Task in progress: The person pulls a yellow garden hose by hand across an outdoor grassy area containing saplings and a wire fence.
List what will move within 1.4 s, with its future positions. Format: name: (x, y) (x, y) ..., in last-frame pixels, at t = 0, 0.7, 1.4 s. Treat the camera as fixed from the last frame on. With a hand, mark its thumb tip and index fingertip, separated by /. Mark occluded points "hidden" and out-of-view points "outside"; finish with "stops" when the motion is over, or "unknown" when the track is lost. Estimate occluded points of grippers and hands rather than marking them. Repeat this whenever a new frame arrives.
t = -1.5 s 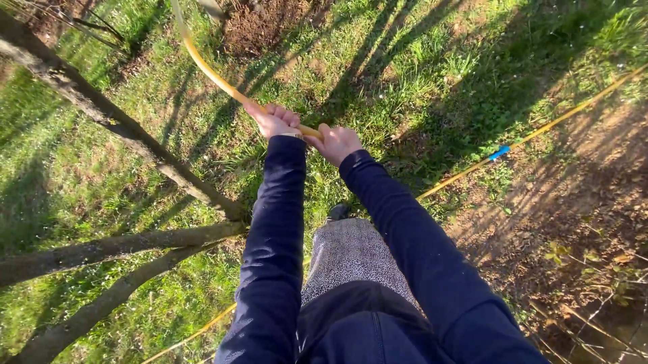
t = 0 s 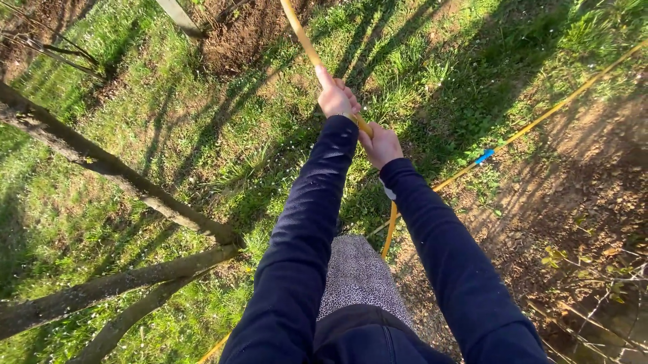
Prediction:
yellow garden hose: (359, 124) (364, 121) (376, 160)
left hand: (319, 63)/(338, 88) (319, 59)/(341, 85) (358, 98)/(368, 123)
right hand: (355, 131)/(367, 136) (357, 128)/(369, 134) (369, 165)/(377, 171)

